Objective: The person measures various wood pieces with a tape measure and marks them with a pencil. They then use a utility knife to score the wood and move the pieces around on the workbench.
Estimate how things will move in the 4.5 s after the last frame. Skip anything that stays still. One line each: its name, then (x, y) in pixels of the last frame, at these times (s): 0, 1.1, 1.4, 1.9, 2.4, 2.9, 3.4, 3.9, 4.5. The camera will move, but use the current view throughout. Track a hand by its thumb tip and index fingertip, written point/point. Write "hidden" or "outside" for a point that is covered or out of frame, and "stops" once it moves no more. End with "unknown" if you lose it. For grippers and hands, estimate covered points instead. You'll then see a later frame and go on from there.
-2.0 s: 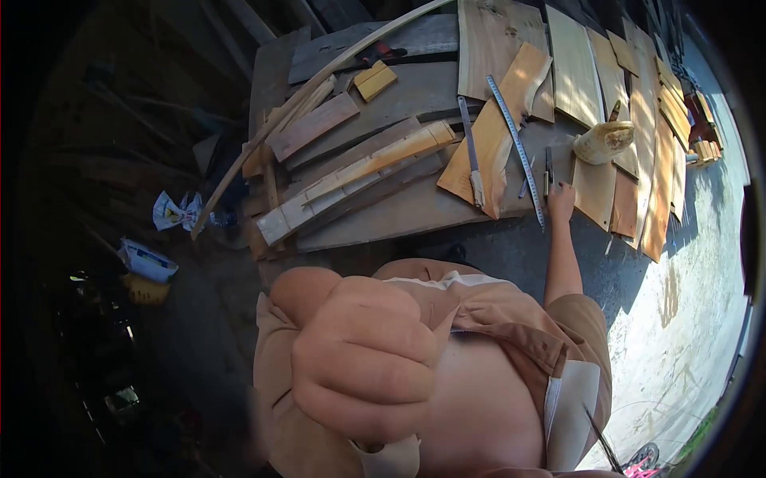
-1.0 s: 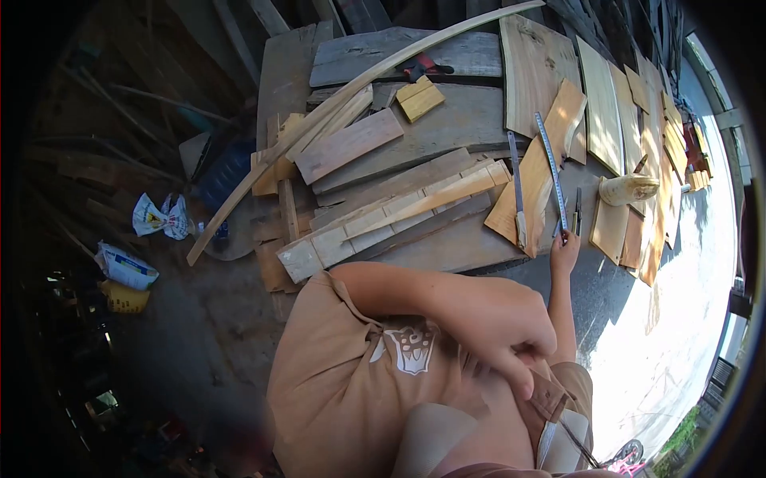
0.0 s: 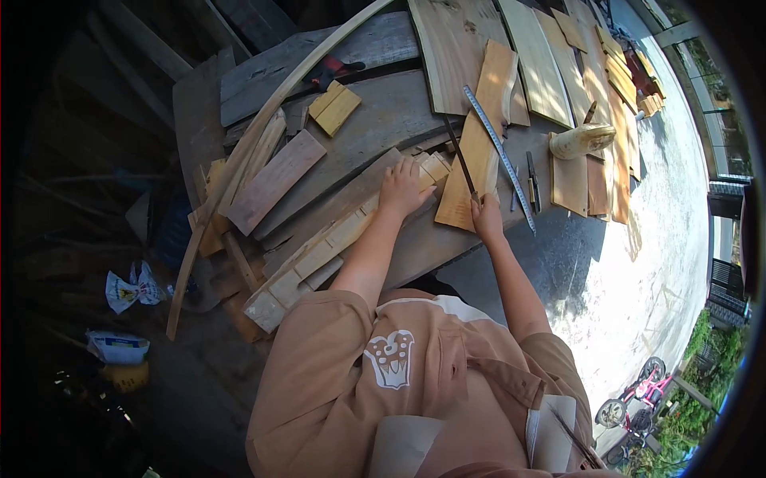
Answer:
hand saw blade with wooden handle: (461, 161) (419, 166) (454, 199) (421, 165) (457, 202) (433, 187) (430, 183) (453, 202) (455, 202)
long thin wooden strip: (248, 137) (248, 137) (248, 137) (248, 137) (248, 137) (248, 137) (248, 137) (241, 155) (240, 186)
left hand: (431, 188)/(416, 163) (429, 188)/(409, 176) (428, 188)/(408, 177) (429, 188)/(408, 178) (432, 188)/(408, 174) (471, 157)/(444, 133) (439, 76)/(424, 68) (220, 210)/(205, 198) (213, 237)/(203, 232)
right hand: (471, 202)/(481, 204) (450, 205)/(453, 204) (481, 235)/(484, 235) (454, 203)/(454, 202) (487, 241)/(491, 241) (482, 238)/(485, 231) (486, 238)/(491, 235) (486, 239)/(490, 235) (482, 243)/(486, 240)

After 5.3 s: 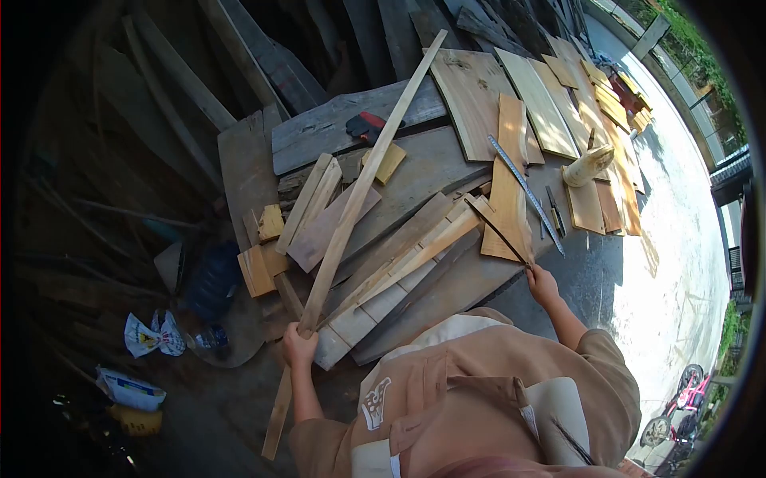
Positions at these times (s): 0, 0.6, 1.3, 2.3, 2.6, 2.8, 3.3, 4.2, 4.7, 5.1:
hand saw blade with wooden handle: (500, 235) (516, 227) (501, 214) (498, 192) stops
long thin wooden strip: (349, 217) (368, 192) (372, 186) (417, 213) (441, 200) (447, 186) (416, 232) (394, 280) (390, 280) (397, 283)
tapered wooden piece: (413, 258) (413, 258) (413, 258) (413, 258) (413, 258) (413, 258) (413, 258) (413, 258) (413, 258) (430, 247)
left hand: (314, 334)/(301, 327) (326, 350)/(312, 341) (333, 355)/(320, 348) (270, 394)/(255, 381) (290, 345)/(274, 325) (324, 313)/(321, 315) (309, 339)/(304, 348) (262, 344)/(260, 359) (293, 306)/(286, 314) (422, 265)/(410, 246)
right hand: (527, 271)/(531, 272) (524, 255)/(527, 253) (513, 242)/(521, 232) (455, 179)/(445, 187) (419, 223)/(408, 231) (405, 238)/(396, 246) (523, 192)/(506, 191) (511, 197)/(508, 209) (503, 197)/(498, 211) (508, 209)/(507, 220)

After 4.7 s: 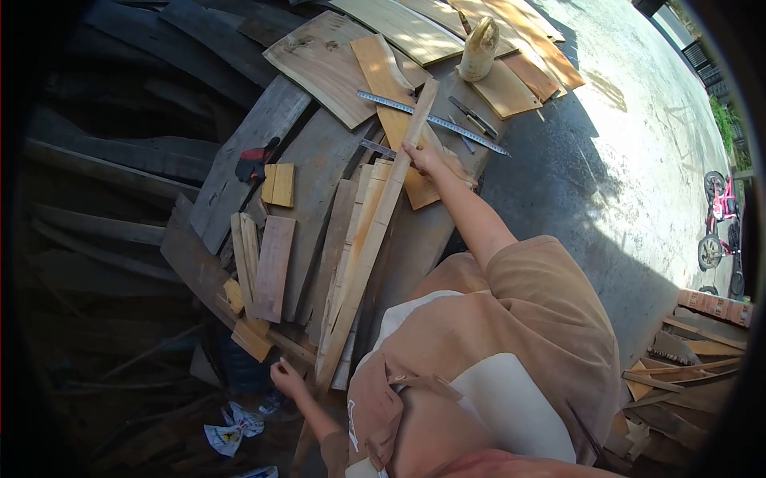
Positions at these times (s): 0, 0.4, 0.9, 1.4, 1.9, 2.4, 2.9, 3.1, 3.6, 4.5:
long thin wooden strip: (358, 277) (366, 277) (353, 296) (346, 279) (343, 282) (343, 304) (338, 303) (344, 282) (345, 275) (351, 272)
tapered wooden piece: (361, 227) (359, 238) (330, 245) (314, 249) stops
measuring tape strip: (438, 121) (438, 121) (438, 121) (438, 121) (438, 121) (438, 121) (438, 121) (438, 121) (438, 121) (422, 101)
left hand: (283, 358)/(284, 366) (356, 263)/(338, 251) (330, 264)/(317, 261) (332, 271)/(308, 263) (348, 315)/(325, 298) (352, 326)/(320, 301) (397, 220)/(373, 196) (388, 214)/(371, 195) stops
right hand: (400, 143)/(407, 158) (413, 151)/(422, 160) (402, 139)/(407, 153) (376, 136)/(386, 150) (369, 175)/(392, 163) (376, 194)/(383, 162) (387, 183)/(388, 159) (413, 175)/(415, 160) (486, 159)/(489, 152) (454, 125)/(459, 118)

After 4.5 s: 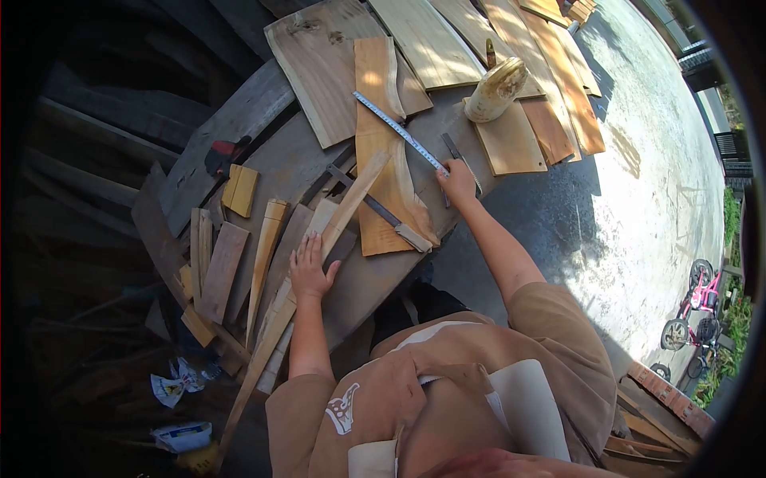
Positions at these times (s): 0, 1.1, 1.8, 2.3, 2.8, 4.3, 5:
long thin wooden strip: (284, 311) (278, 310) (287, 292) stops
measuring tape strip: (407, 137) (338, 204) (348, 196) (345, 195) (345, 197) (358, 188) (355, 193)
left hand: (338, 261)/(317, 235) (326, 261)/(314, 234) (329, 259)/(314, 235) (327, 254)/(297, 237) (328, 255)/(296, 238) (328, 257)/(307, 250) (327, 256)/(308, 251)
right hand: (436, 174)/(445, 166) (395, 149)/(405, 125) (404, 136)/(396, 147) (390, 148)/(391, 157) (382, 146)/(382, 156) (382, 141)/(382, 152) (379, 142)/(377, 150)

